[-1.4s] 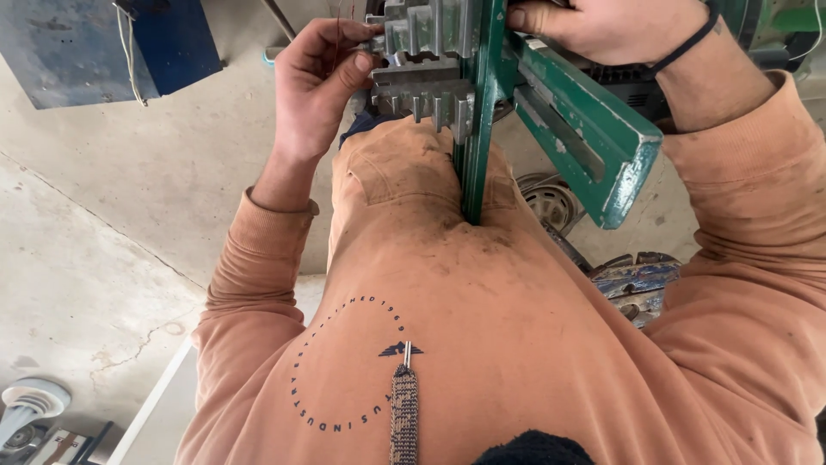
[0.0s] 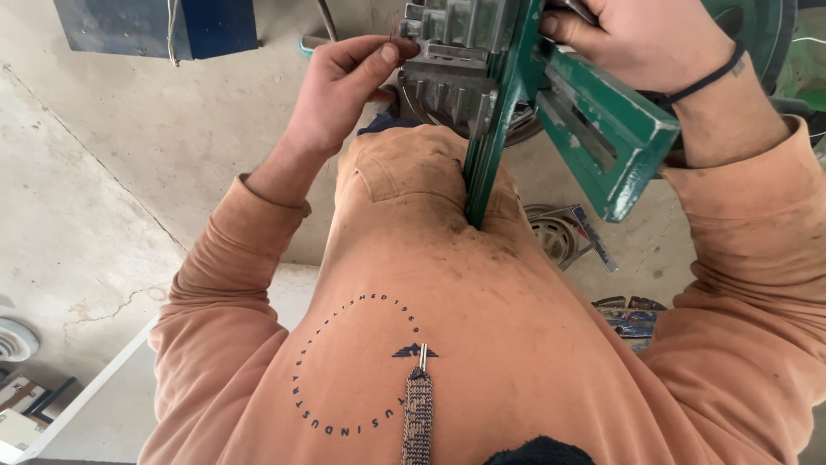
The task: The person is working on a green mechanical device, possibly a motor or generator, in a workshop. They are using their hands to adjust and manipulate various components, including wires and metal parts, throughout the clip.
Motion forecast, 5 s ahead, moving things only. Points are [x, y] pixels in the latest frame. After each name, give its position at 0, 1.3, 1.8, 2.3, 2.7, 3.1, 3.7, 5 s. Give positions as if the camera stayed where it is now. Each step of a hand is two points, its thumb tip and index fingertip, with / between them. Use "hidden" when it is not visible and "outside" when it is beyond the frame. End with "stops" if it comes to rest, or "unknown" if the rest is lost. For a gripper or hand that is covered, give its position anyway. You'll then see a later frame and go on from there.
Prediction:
green coil winding frame with stepped metal formers: [514, 67] [513, 63] [514, 72] [516, 68] [511, 72] [513, 71] [512, 77] [551, 94]
metal wrench: [581, 10] hidden hidden [592, 1] outside outside hidden [550, 140]
thin copper wire loop: [398, 32] hidden hidden hidden hidden hidden [414, 57] [418, 62]
left hand: [393, 51]/[413, 48] [421, 102]/[397, 30] [408, 107]/[376, 28] [410, 119]/[380, 30] [412, 121]/[383, 33] [405, 118]/[380, 36] [382, 91]/[384, 54] [394, 135]/[372, 60]

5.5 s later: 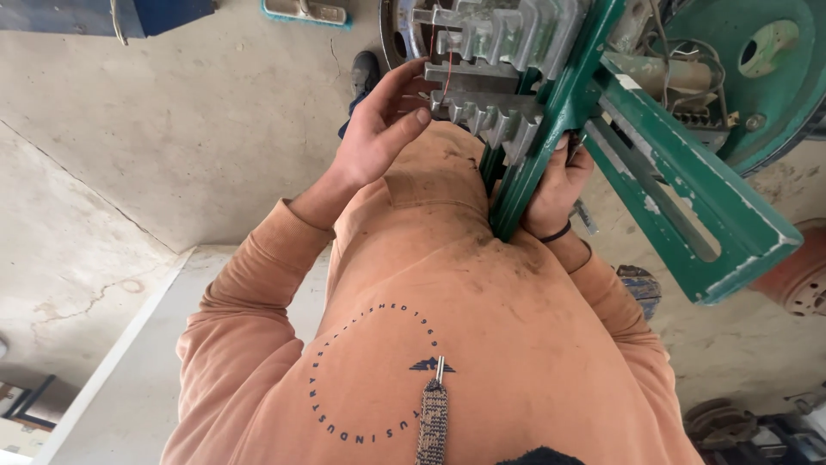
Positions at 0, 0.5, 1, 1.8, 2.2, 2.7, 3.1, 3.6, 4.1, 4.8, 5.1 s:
metal wrench: [576, 146] [573, 147] [572, 145] [574, 138] [575, 139] [556, 159] [546, 163] [483, 223] [487, 239] [535, 262] [548, 248]
thin copper wire loop: [449, 71] [458, 79] [457, 77] [457, 73] [457, 72] [454, 70] [454, 70] [435, 5] [443, 24] [446, 55] [447, 66]
left hand: [425, 116]/[421, 61] [434, 121]/[442, 83] [436, 115]/[441, 84] [433, 121]/[438, 91] [437, 122]/[437, 89] [394, 73]/[399, 51] [383, 72]/[392, 56] [407, 60]/outside [433, 91]/outside [386, 77]/[391, 25] [473, 205]/[489, 163]
right hand: [563, 138]/[547, 133] [562, 135]/[545, 126] [562, 137]/[544, 127] [565, 133]/[547, 127] [567, 136]/[547, 135] [540, 176]/[547, 138] [532, 179]/[538, 145] [533, 193]/[514, 184] [549, 231]/[539, 212] [659, 272]/[619, 243] [647, 260]/[611, 211]

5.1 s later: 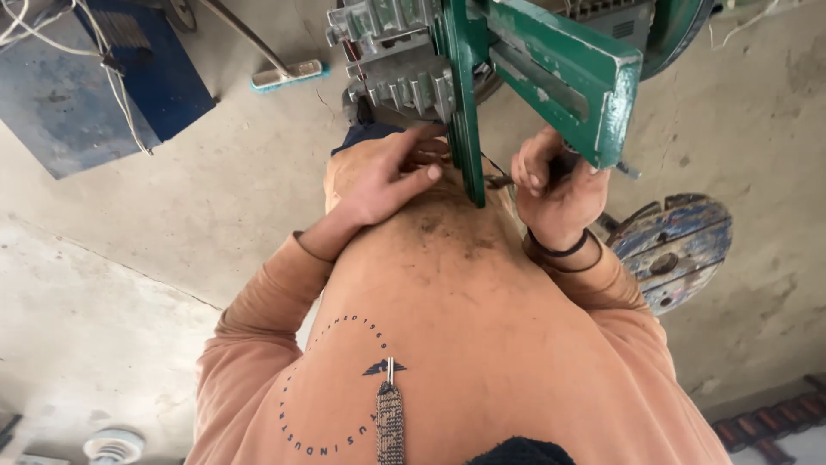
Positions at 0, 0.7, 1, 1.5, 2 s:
green coil winding frame with stepped metal formers: [465, 39] [462, 34] [467, 43] [469, 180] hidden
left hand: [436, 171]/[441, 128] [424, 114]/[431, 85] [421, 111]/[433, 89] [325, 184]/[335, 163] [157, 113]/[171, 87]
right hand: [607, 156]/[557, 122] [483, 142]/[477, 128] [491, 163]/[473, 158] [506, 204]/[502, 169] unknown

